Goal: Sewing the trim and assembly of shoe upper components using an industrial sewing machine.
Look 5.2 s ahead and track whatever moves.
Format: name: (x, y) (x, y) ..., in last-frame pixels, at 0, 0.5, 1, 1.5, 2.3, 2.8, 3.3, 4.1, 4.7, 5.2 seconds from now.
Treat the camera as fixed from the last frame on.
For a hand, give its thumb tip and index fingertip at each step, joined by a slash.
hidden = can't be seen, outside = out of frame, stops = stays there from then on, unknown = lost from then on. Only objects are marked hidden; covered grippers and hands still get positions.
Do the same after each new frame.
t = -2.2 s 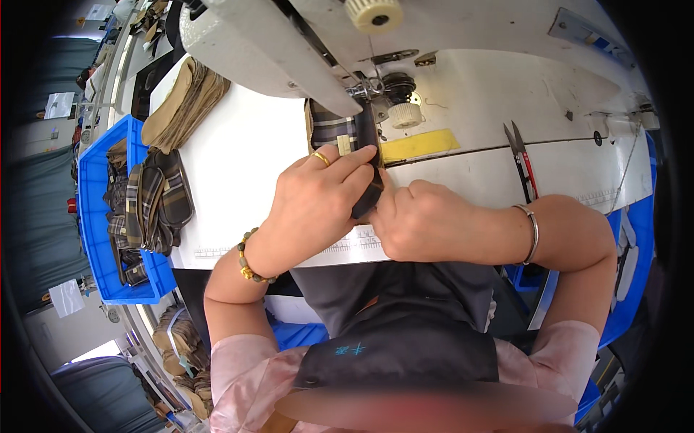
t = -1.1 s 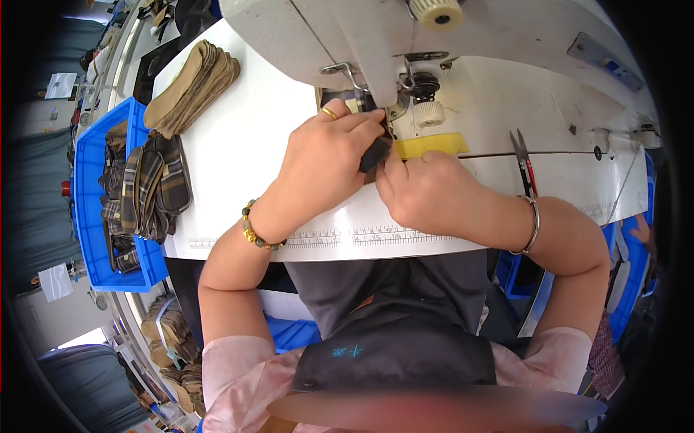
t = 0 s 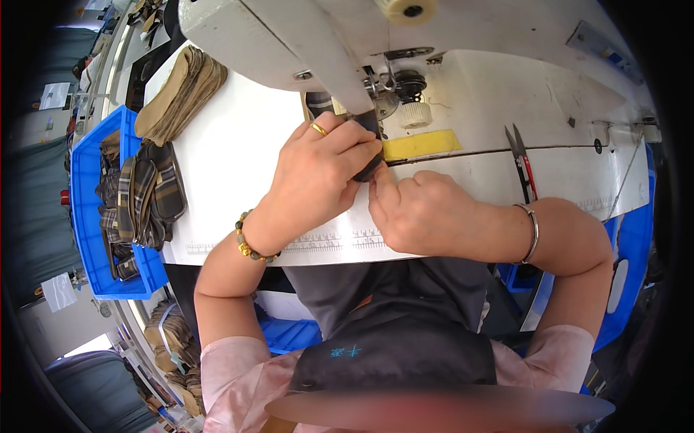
plaid shoe upper with dark trim: (349, 119) (355, 130) (359, 121) (361, 115) (356, 120) (354, 121) (349, 122) (331, 139) (330, 123) (328, 128)
left hand: (354, 168)/(376, 147) (339, 136)/(362, 115) (338, 117)/(345, 105) (348, 120)/(353, 105) (351, 128)/(347, 111) (343, 125)/(348, 106) (361, 134)/(368, 118) (327, 121)/(338, 114) (328, 114)/(335, 109) (328, 135)/(339, 116)
right hand: (398, 210)/(396, 189) (394, 170)/(379, 146) (390, 112)/(395, 114) (395, 118)/(398, 119) (391, 118)/(389, 112) (392, 125)/(388, 120) (393, 130)/(395, 131) (361, 143)/(383, 143) (363, 156)/(370, 152) (362, 162)/(365, 162)

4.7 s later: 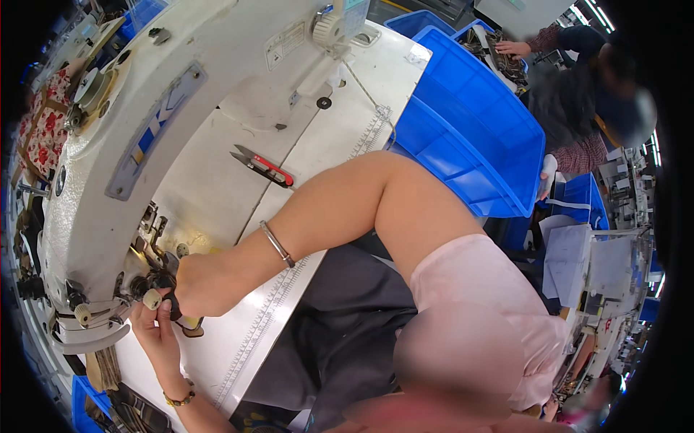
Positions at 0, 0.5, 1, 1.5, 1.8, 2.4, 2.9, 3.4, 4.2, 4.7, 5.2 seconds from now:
plaid shoe upper with dark trim: (171, 303) (173, 307) (169, 302) (158, 310) (163, 306) (176, 297) (174, 284) stops
left hand: (165, 300)/(166, 292) (178, 311)/(171, 295) (167, 308)/(163, 293) (162, 306)/(154, 293) (160, 304)/(154, 303) (183, 299)/(170, 289) (188, 298)/(184, 287) (189, 299)/(185, 289) (185, 297)/(179, 284) (178, 290)/(172, 276) (173, 282)/(171, 271)
right hand: (208, 302)/(209, 295) (209, 307)/(213, 303) (207, 308)/(207, 300) (177, 298)/(181, 288) (178, 296)/(182, 289) (199, 279)/(195, 277) (222, 291)/(221, 287) (223, 293)/(204, 287) (219, 288)/(208, 283) (212, 281)/(210, 279) (214, 282)/(213, 281)

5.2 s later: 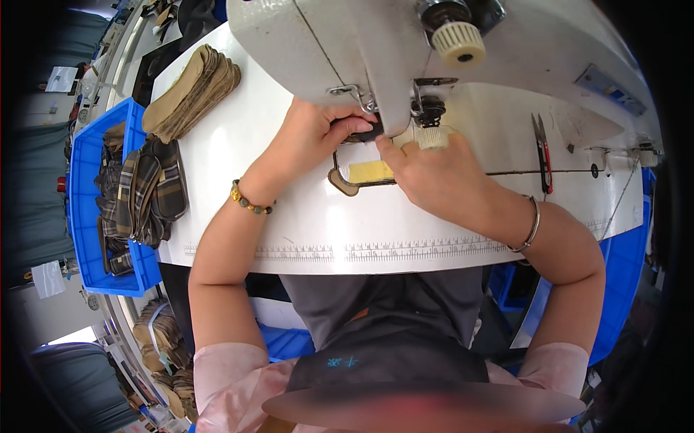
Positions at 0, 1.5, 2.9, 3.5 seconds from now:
plaid shoe upper with dark trim: (365, 130) (347, 126) (359, 127) (362, 129)
left hand: (368, 123)/(374, 114) (340, 132)/(344, 124) (370, 123)/(368, 114) (367, 132)/(367, 120)
right hand: (406, 167)/(405, 164) (389, 149)/(395, 146) (399, 144)/(393, 135) (406, 159)/(403, 151)

